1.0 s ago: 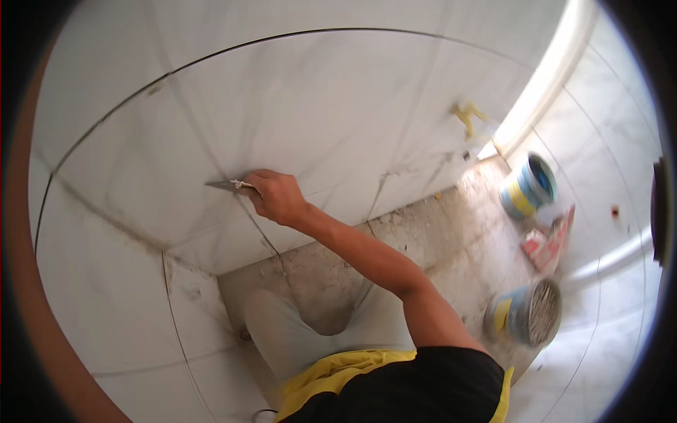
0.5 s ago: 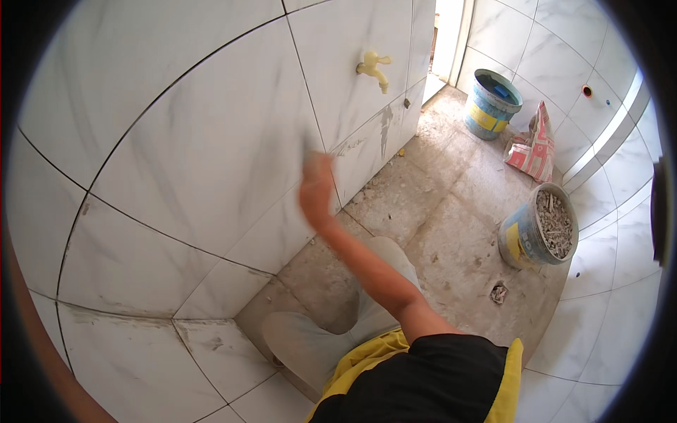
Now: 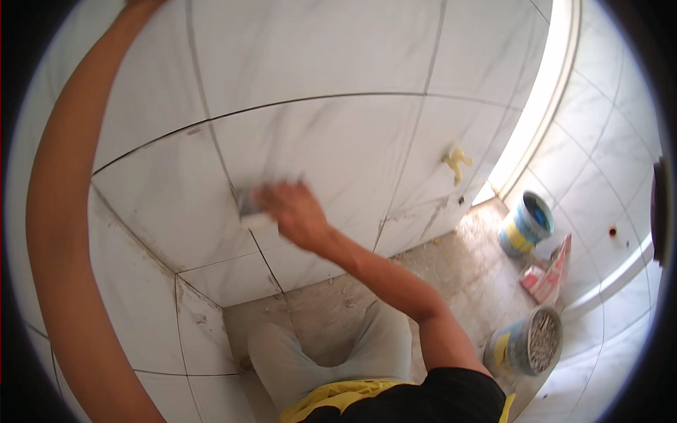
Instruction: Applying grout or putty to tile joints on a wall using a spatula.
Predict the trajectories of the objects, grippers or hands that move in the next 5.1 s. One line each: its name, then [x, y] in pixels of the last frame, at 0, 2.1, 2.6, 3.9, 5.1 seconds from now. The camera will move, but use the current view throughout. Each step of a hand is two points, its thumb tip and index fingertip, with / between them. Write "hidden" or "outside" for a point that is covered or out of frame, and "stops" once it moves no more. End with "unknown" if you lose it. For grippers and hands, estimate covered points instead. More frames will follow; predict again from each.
metal scraper with cream grip: [262, 200] [259, 93] [243, 84] [244, 8] outside
right hand: [297, 205]/[277, 189] [284, 93]/[283, 88] [270, 64]/[276, 48] [221, 23]/[240, 17] outside

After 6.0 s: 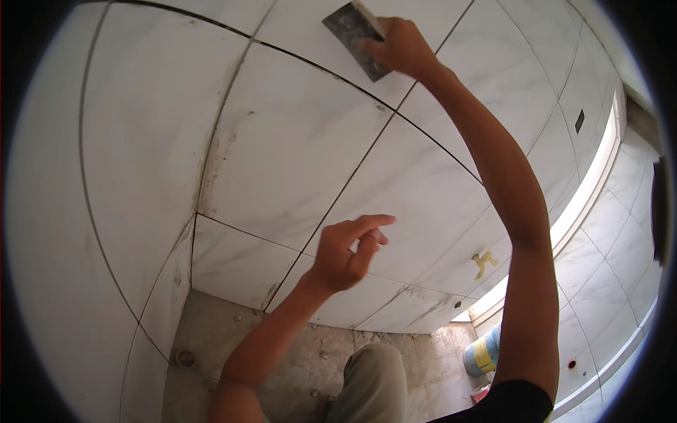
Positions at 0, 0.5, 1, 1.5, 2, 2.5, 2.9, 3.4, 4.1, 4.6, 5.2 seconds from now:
metal scraper with cream grip: [359, 39] [315, 22] [290, 69] [282, 73] [278, 80] [328, 94] [328, 141] [327, 124] [392, 127] [331, 87] [342, 109]
left hand: [369, 229]/[388, 221] [375, 223]/[398, 212] [326, 215]/[355, 196] [296, 201]/[325, 178] [262, 191]/[291, 161] [181, 171]/[204, 134] [198, 148]/[218, 120] [239, 150]/[240, 124] [273, 197]/[233, 160] [275, 195]/[229, 161] [335, 125]/[332, 130]
right hand: [360, 48]/[373, 45] [320, 30]/[327, 23] [296, 98]/[292, 81] [280, 103]/[279, 91] [273, 108]/[277, 97] [328, 123]/[328, 111] [341, 143]/[340, 123] [351, 138]/[360, 138] [398, 129]/[403, 136] [344, 88]/[356, 98] [348, 123]/[345, 98]

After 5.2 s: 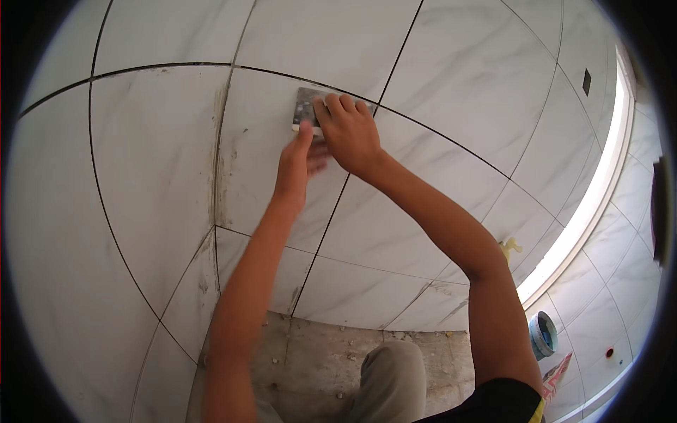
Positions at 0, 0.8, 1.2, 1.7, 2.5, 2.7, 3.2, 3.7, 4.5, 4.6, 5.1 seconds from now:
metal scraper with cream grip: [323, 113] [321, 105] [324, 119] [336, 124] [383, 138] [380, 139] [314, 110] [322, 110] [260, 87] [250, 87] [259, 79]
left hand: [315, 129]/[319, 135] [311, 96]/[314, 110] [298, 111]/[304, 118] [342, 128]/[334, 130] [372, 177]/[385, 138] [368, 176]/[385, 136] [311, 144]/[318, 106] [311, 138]/[322, 104] [256, 119]/[253, 85] [252, 119]/[246, 86] [253, 113]/[252, 80]
right hand: [331, 126]/[323, 102] [346, 120]/[336, 101] [351, 133]/[340, 112] [354, 160]/[341, 133] [395, 110]/[387, 102] [391, 110]/[384, 104] [323, 80]/[319, 80] [324, 79]/[319, 80] [255, 58]/[253, 58] [251, 60]/[250, 60] [259, 56]/[257, 60]

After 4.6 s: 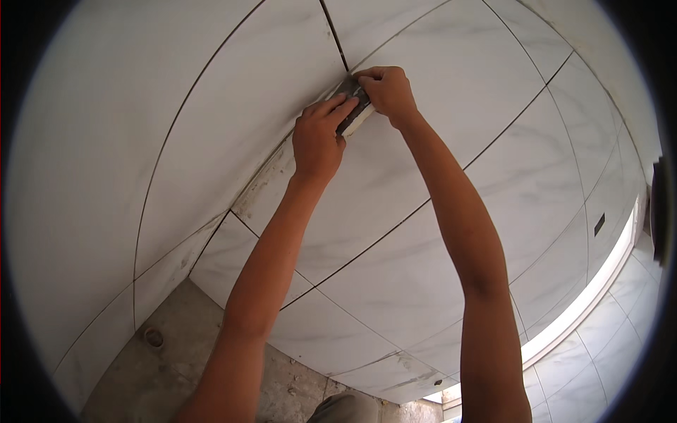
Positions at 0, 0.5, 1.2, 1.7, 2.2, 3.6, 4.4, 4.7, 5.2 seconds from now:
metal scraper with cream grip: [352, 105] [364, 103] [364, 109] [367, 100] [372, 129] [374, 190] [403, 157] [404, 162] [393, 157]
left hand: [338, 134]/[355, 102] [344, 130]/[364, 101] [343, 132]/[364, 103] [347, 123]/[364, 94] [363, 161]/[378, 125] [364, 187]/[383, 180] [402, 154]/[402, 162] [402, 156]/[402, 165] [389, 150]/[390, 155]
right hand: [367, 82]/[362, 80] [373, 82]/[367, 85] [372, 80]/[367, 81] [365, 76]/[364, 80] [380, 106]/[377, 100] [390, 213]/[390, 179] [412, 184]/[412, 157] [413, 186]/[414, 159] [398, 176]/[403, 154]

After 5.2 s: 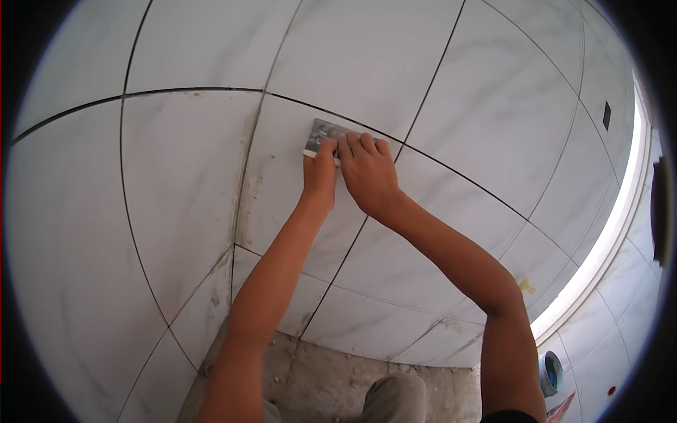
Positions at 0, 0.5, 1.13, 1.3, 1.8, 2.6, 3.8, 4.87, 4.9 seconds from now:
metal scraper with cream grip: [337, 143] [323, 136] [312, 121] [335, 157] [345, 146] [351, 156] [352, 146] [298, 150] [303, 149]
left hand: [331, 139]/[336, 142] [317, 128]/[322, 135] [304, 120]/[307, 124] [326, 144]/[329, 147] [333, 140]/[333, 140] [348, 144]/[344, 142] [348, 141]/[344, 139] [302, 125]/[290, 121] [306, 125]/[293, 120]
right hand: [352, 158]/[345, 136] [336, 152]/[331, 134] [321, 141]/[319, 128] [346, 170]/[342, 150] [363, 170]/[356, 143] [375, 185]/[370, 150] [376, 179]/[370, 143] [319, 327]/[314, 319] [318, 327]/[313, 319]

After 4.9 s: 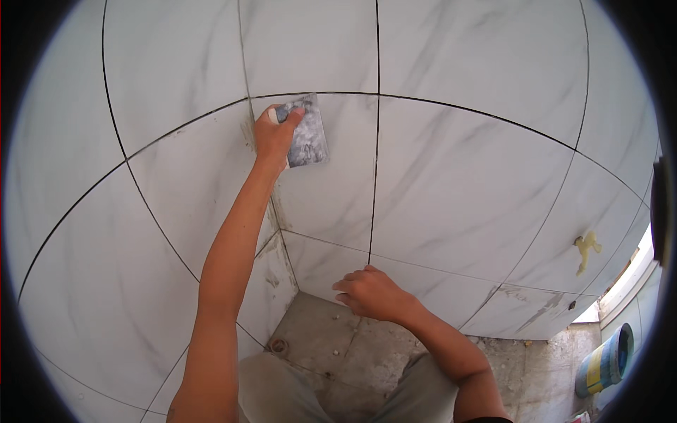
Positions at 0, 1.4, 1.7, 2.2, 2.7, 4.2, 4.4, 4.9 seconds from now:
metal scraper with cream grip: [303, 132] [307, 129] [313, 131] [302, 133] [351, 132] [350, 152] [352, 141] [350, 176]
left hand: [294, 111]/[285, 110] [323, 103]/[317, 96] [319, 107]/[312, 102] [310, 108]/[302, 109] [351, 110]/[339, 113] [353, 119]/[350, 123] [356, 116]/[353, 121] [333, 155]/[341, 153]
right hand: [343, 298]/[339, 290] [337, 311]/[335, 304] [334, 311]/[335, 308] [335, 309]/[334, 303] [335, 309]/[331, 302] [362, 159]/[349, 168] [365, 152]/[352, 159] [355, 205]/[373, 161]

